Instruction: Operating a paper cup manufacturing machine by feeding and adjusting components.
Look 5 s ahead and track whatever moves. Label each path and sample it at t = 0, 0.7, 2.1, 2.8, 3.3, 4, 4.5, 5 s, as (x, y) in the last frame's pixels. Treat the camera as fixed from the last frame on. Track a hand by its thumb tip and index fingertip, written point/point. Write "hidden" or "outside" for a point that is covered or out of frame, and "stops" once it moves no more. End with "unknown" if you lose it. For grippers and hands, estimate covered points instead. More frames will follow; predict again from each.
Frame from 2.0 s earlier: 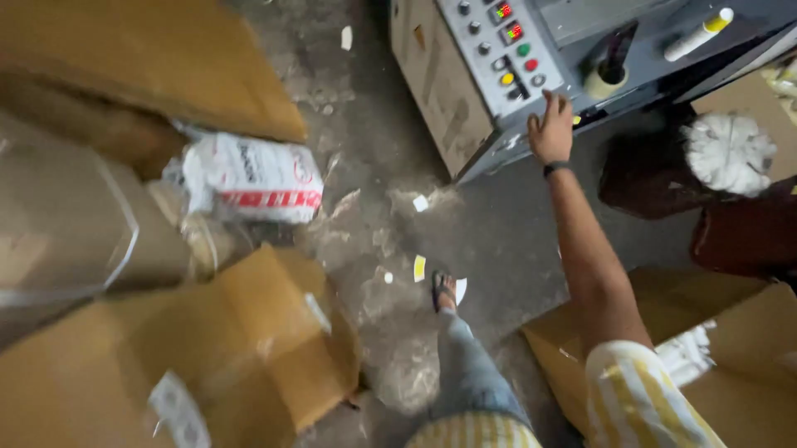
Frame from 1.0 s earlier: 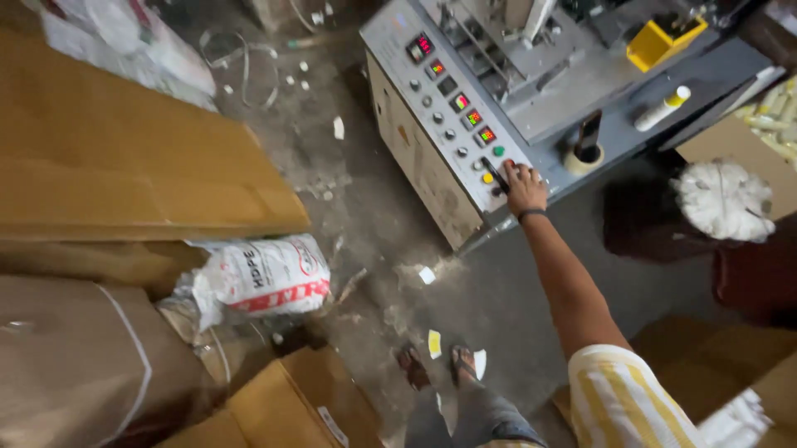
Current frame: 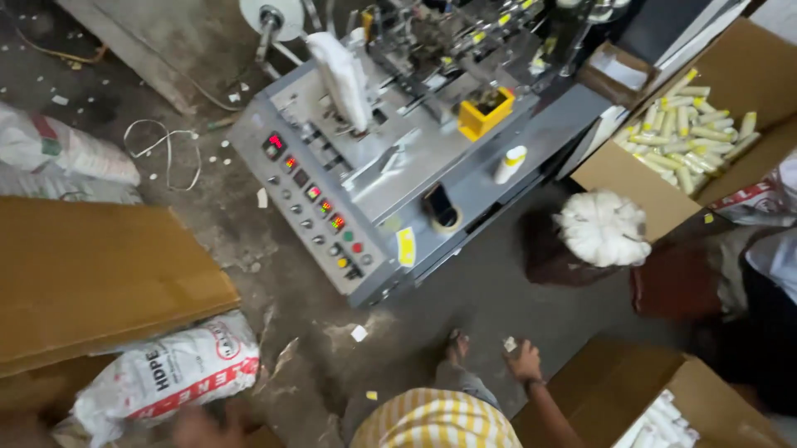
crumpled yellow paper cup scraps: hidden hidden hidden hidden hidden outside (544, 12) (538, 49)
left hand: outside/(267, 405) (443, 209)/(439, 207) outside outside outside outside (550, 8)/(538, 15) (537, 48)/(520, 38)
right hand: (501, 352)/(524, 337) (531, 265)/(531, 266) (562, 57)/(557, 64) outside outside (540, 13)/(544, 9) (566, 17)/(552, 25) (541, 48)/(536, 50)

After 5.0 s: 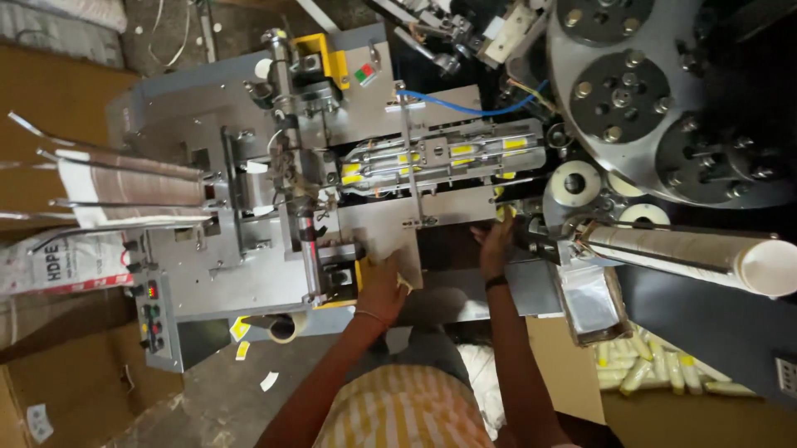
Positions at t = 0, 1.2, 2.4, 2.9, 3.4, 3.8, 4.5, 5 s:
crumpled yellow paper cup scraps: (402, 283) (412, 286) (353, 318) (350, 325) (348, 331) (346, 337) (350, 323) (315, 333)
left hand: (406, 279)/(398, 250) (430, 302)/(419, 261) (358, 324)/(351, 307) unknown
right hand: (492, 220)/(496, 209) (436, 276)/(430, 272) (489, 166)/(510, 155) (489, 159)/(515, 146) (482, 185)/(507, 171) (481, 204)/(488, 197) (481, 240)/(489, 225) (317, 358)/(325, 331)

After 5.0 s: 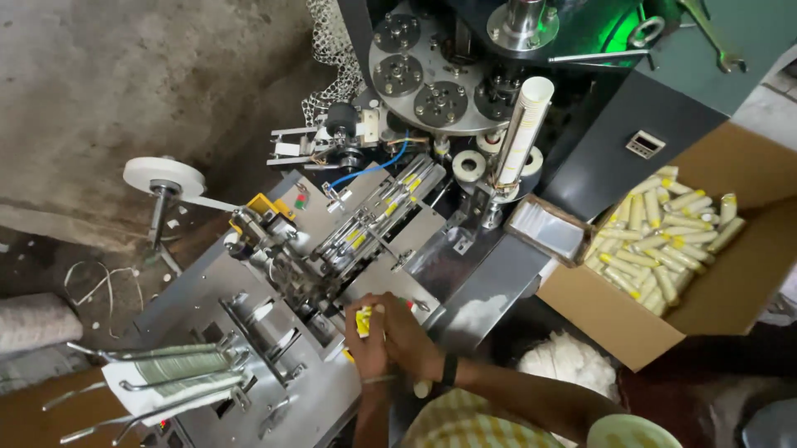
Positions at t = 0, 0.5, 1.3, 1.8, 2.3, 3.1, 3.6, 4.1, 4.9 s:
crumpled yellow paper cup scraps: (364, 321) (370, 326) (313, 380) (311, 415) (337, 371) (353, 351) (344, 341) (345, 349) (468, 291)
left hand: (377, 313)/(372, 303) (379, 311)/(374, 306) (317, 366)/(314, 369) (315, 393)/(312, 396) (346, 357)/(339, 355) (365, 335)/(357, 341) (354, 323)/(348, 331) (355, 331)/(348, 341) (487, 281)/(466, 250)
right hand: (374, 326)/(367, 304) (382, 336)/(372, 310) (395, 331)/(381, 317) (405, 318)/(401, 309) (413, 313)/(410, 301) (513, 142)/(521, 133) (506, 124)/(508, 126) (548, 134)/(538, 137) (470, 272)/(467, 265)

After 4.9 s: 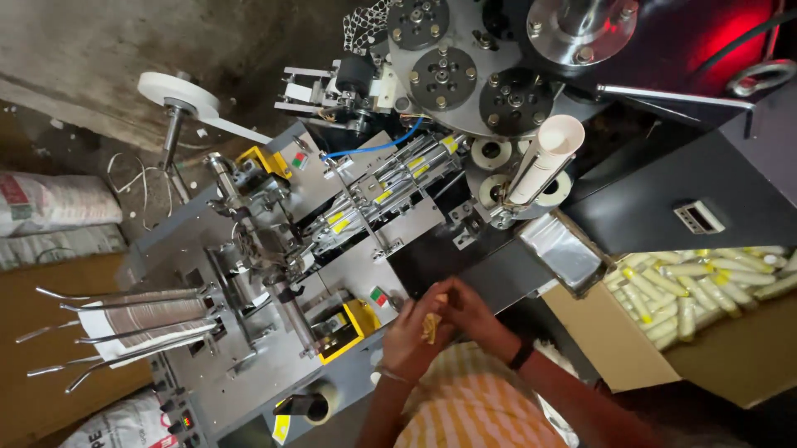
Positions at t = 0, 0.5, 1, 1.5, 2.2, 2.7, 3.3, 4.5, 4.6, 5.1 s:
tall stack of yellow paper cups: (544, 159) (544, 159) (554, 158) (597, 119) (481, 268) (437, 264) (386, 303) outside outside outside
crumpled yellow paper cup scraps: (431, 326) (388, 331) (350, 342) (354, 343) (389, 339) (345, 355) (294, 373) (186, 444) stops
left hand: (450, 326)/(436, 289) (401, 324)/(391, 321) (364, 327)/(360, 335) (369, 329)/(364, 334) (399, 335)/(365, 313) (410, 328)/(372, 303) (312, 362)/(302, 359) outside outside outside
right hand: (444, 299)/(445, 289) (438, 288)/(435, 269) (521, 192)/(551, 157) (529, 191)/(539, 173) (428, 318)/(413, 281) (390, 339)/(376, 308) (353, 377)/(336, 355) outside outside outside/(186, 436)

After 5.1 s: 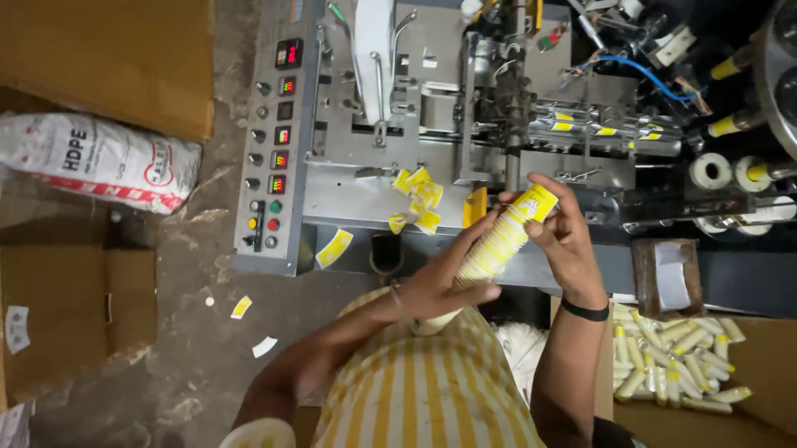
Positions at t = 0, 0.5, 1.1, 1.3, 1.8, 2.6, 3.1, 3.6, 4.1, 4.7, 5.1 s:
tall stack of yellow paper cups: (486, 255) (496, 255) (426, 254) (407, 253) (367, 262) (393, 259) (400, 260) (392, 274) (378, 270) (390, 267) (399, 264)
yellow paper cup: (537, 203) (560, 202) (515, 180) (483, 176) (427, 190) (363, 207) stops
yellow paper cup: hidden hidden hidden hidden hidden (400, 201) (423, 190) (467, 160) (418, 188) (380, 211) (380, 211)
left hand: (493, 298)/(490, 221) (495, 278)/(498, 223) (439, 257)/(425, 210) (419, 253)/(402, 209) (362, 245)/(341, 210) (402, 262)/(386, 217) (407, 275)/(393, 226) (404, 276)/(388, 228) (388, 269)/(366, 223) (392, 266)/(379, 220) (403, 280)/(393, 229)
right hand: (524, 227)/(530, 179) (539, 222)/(565, 172) (519, 179)/(544, 158) (477, 177)/(504, 153) (374, 203)/(375, 180) (412, 227)/(389, 175) (425, 210)/(419, 157) (454, 168)/(479, 123) (400, 207)/(405, 181) (432, 173)/(428, 153) (425, 214)/(404, 182)

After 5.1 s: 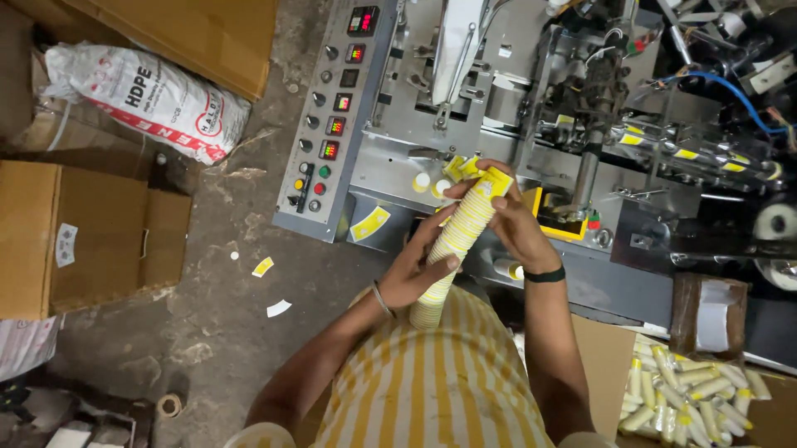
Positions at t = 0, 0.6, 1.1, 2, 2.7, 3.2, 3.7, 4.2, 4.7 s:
tall stack of yellow paper cups: (455, 244) (469, 241) (483, 241) (448, 272) (419, 264) (418, 264) (440, 268) (438, 267) (431, 263)
short stack of yellow paper cups: hidden hidden (525, 203) (552, 193) (450, 191) (454, 176) (504, 188) (536, 176) (503, 178)
left hand: (456, 261)/(452, 209) (456, 279)/(447, 235) (465, 287)/(454, 242) (463, 278)/(449, 235) (421, 251)/(407, 233) (418, 250)/(405, 234) (447, 263)/(435, 236) (447, 259)/(436, 235) (424, 259)/(430, 236)
right hand: (496, 197)/(476, 163) (488, 233)/(485, 172) (486, 253)/(513, 185) (503, 222)/(539, 174) (439, 203)/(455, 179) (441, 189)/(461, 165) (480, 214)/(481, 187) (487, 190)/(496, 171) (472, 192)/(486, 177)

